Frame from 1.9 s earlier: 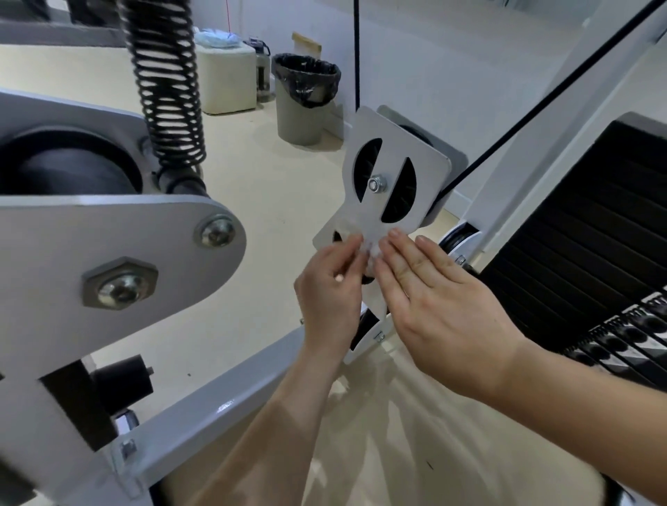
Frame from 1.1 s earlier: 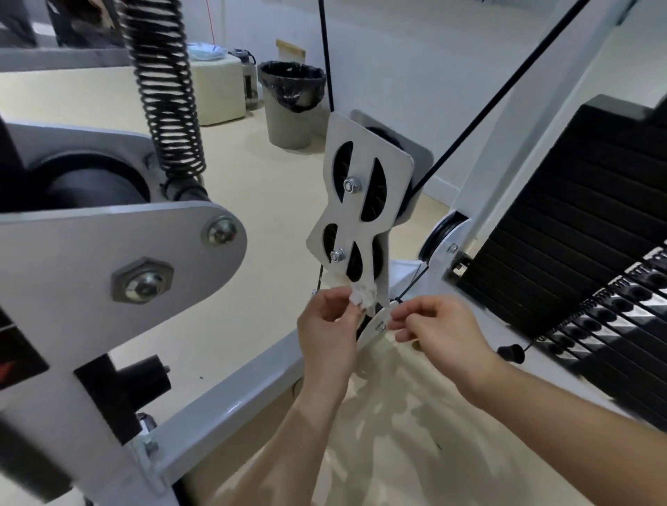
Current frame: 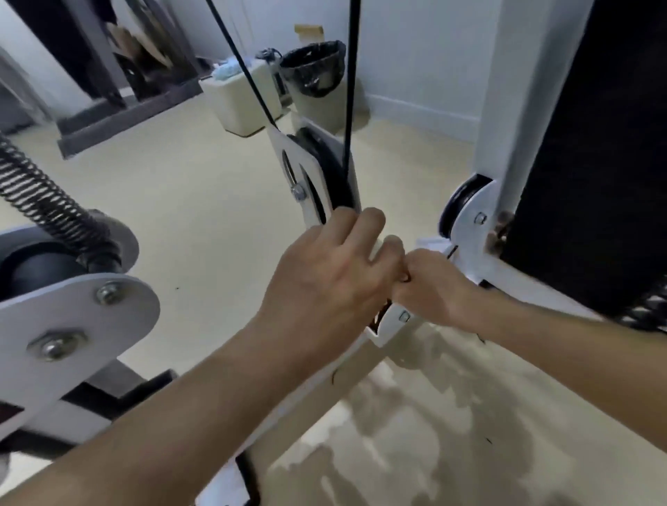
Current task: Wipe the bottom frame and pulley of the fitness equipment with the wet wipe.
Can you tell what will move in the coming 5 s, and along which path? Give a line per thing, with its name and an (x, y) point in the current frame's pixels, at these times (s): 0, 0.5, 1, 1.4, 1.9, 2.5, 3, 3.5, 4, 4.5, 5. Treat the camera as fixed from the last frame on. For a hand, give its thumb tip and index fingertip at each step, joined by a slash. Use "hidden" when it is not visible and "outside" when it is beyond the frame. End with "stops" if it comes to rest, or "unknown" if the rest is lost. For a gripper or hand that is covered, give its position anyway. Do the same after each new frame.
white wet wipe: hidden hidden (350, 207) (302, 162) (285, 139) (343, 233) (369, 265) (339, 205) (346, 264) (374, 281) (362, 264)

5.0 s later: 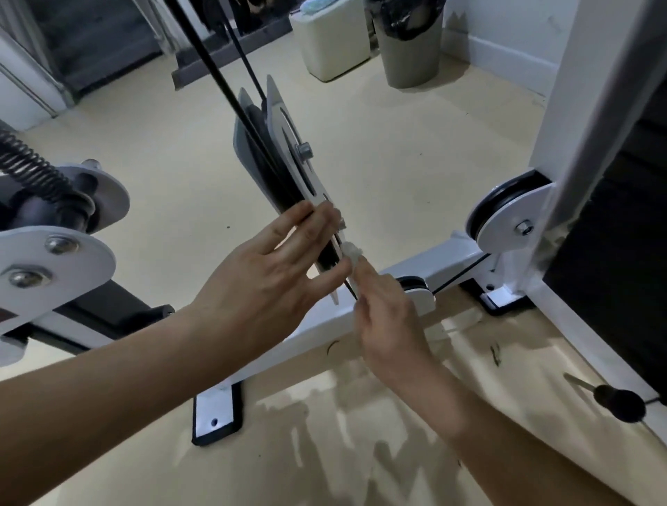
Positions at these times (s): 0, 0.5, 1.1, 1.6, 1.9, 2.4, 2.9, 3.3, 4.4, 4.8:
white wet wipe: (351, 254) (350, 302) (395, 342) (368, 321) (421, 300) (393, 329) (403, 320) (371, 318) (413, 308) (459, 292)
left hand: (307, 262)/(333, 235) (315, 257)/(322, 238) (395, 363)/(390, 345) (375, 319)/(371, 324) (415, 306)/(421, 298) (374, 350)/(391, 331) (392, 342)/(400, 318) (379, 329)/(382, 331) (402, 319)/(407, 309) (453, 316)/(475, 294)
right hand: (362, 294)/(349, 250) (356, 309)/(344, 278) (399, 347)/(389, 340) (388, 320)/(393, 311) (424, 308)/(421, 296) (379, 343)/(383, 334) (421, 306)/(423, 299) (383, 321)/(380, 312) (418, 304)/(420, 300) (460, 298)/(461, 293)

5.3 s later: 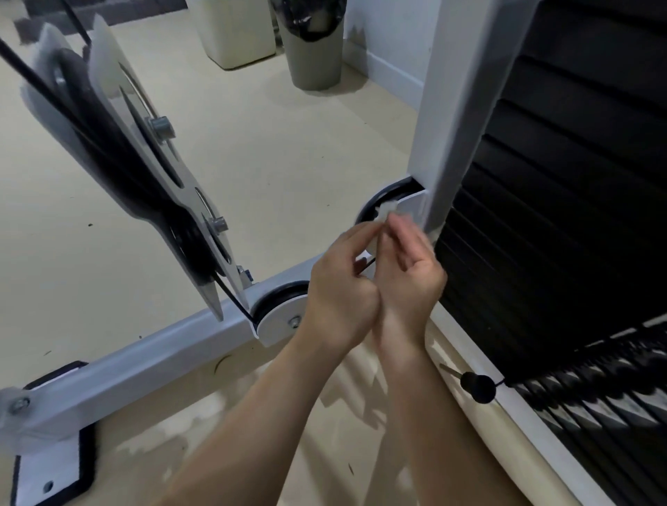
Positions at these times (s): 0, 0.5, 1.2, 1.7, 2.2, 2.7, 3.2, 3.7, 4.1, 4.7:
white wet wipe: (385, 213) (415, 219) (378, 270) (390, 271) (392, 269) (394, 268) (388, 289) (390, 290) (393, 292) (385, 308)
left hand: (378, 263)/(393, 224) (378, 266)/(406, 253) (362, 299)/(377, 273) (381, 302)/(388, 277) (400, 285)/(406, 266) (399, 291)/(412, 285) (377, 294)/(388, 291) (375, 306)/(387, 320) (377, 321)/(391, 319) (396, 311)/(396, 307)
right hand: (384, 235)/(385, 213) (399, 236)/(417, 211) (386, 262)/(389, 254) (400, 277)/(396, 260) (388, 293)/(387, 269) (383, 309)/(381, 302) (375, 323)/(388, 293) (379, 339)/(387, 288) (379, 320)/(401, 286) (394, 323)/(384, 317)

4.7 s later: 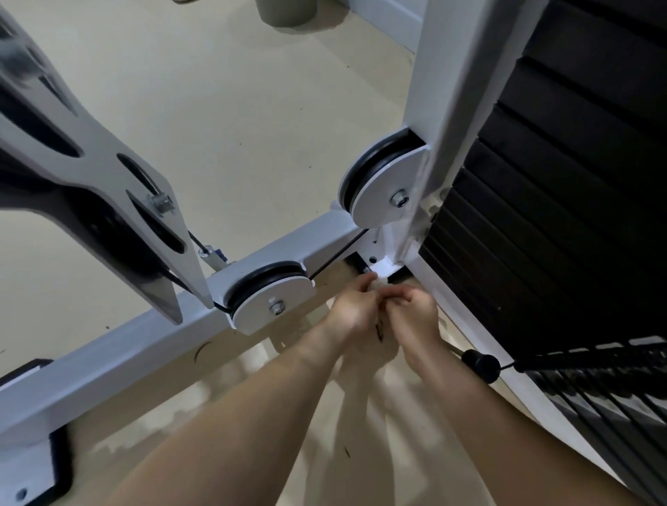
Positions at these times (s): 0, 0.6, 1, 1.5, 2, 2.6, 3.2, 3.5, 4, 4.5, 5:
white wet wipe: (378, 284) (255, 354) outside hidden hidden hidden hidden hidden hidden hidden hidden
left hand: (390, 287)/(389, 282) (255, 377)/(247, 358) outside unknown
right hand: (389, 299)/(377, 293) (294, 342)/(274, 345) outside unknown

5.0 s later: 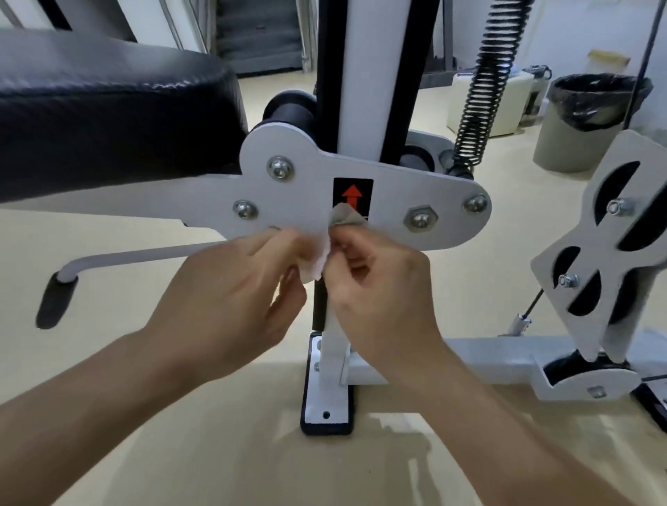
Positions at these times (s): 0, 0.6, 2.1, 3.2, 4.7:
white wet wipe: (329, 236) (271, 243) (192, 194) (364, 121) hidden
left hand: (294, 272)/(306, 260) (265, 287)/(265, 264) (185, 277)/(165, 202) (347, 126)/(347, 133) unknown
right hand: (336, 246)/(318, 248) (274, 269)/(254, 297) (188, 215)/(154, 221) (375, 163)/(367, 136) unknown

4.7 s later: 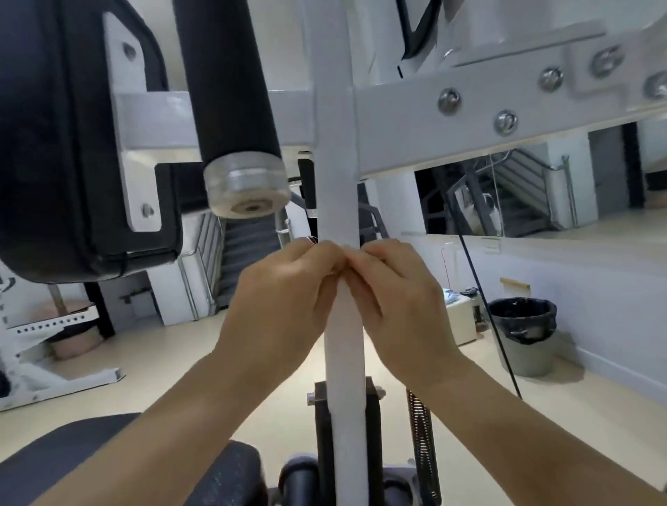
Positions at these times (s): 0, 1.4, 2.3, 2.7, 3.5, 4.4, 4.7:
white wet wipe: hidden (342, 287) (381, 273) (356, 231) (393, 102) (432, 110) (475, 114)
left hand: (339, 274)/(345, 267) (344, 290)/(346, 292) (354, 315)/(375, 272) (331, 232)/(340, 228) (358, 136)/(367, 107) (390, 149)/(404, 108) (424, 150)/(426, 147)
right hand: (346, 269)/(344, 250) (364, 263)/(363, 272) (398, 243)/(390, 244) (350, 230)/(351, 205) (364, 181)/(368, 115) (411, 197)/(419, 117) (445, 194)/(465, 118)

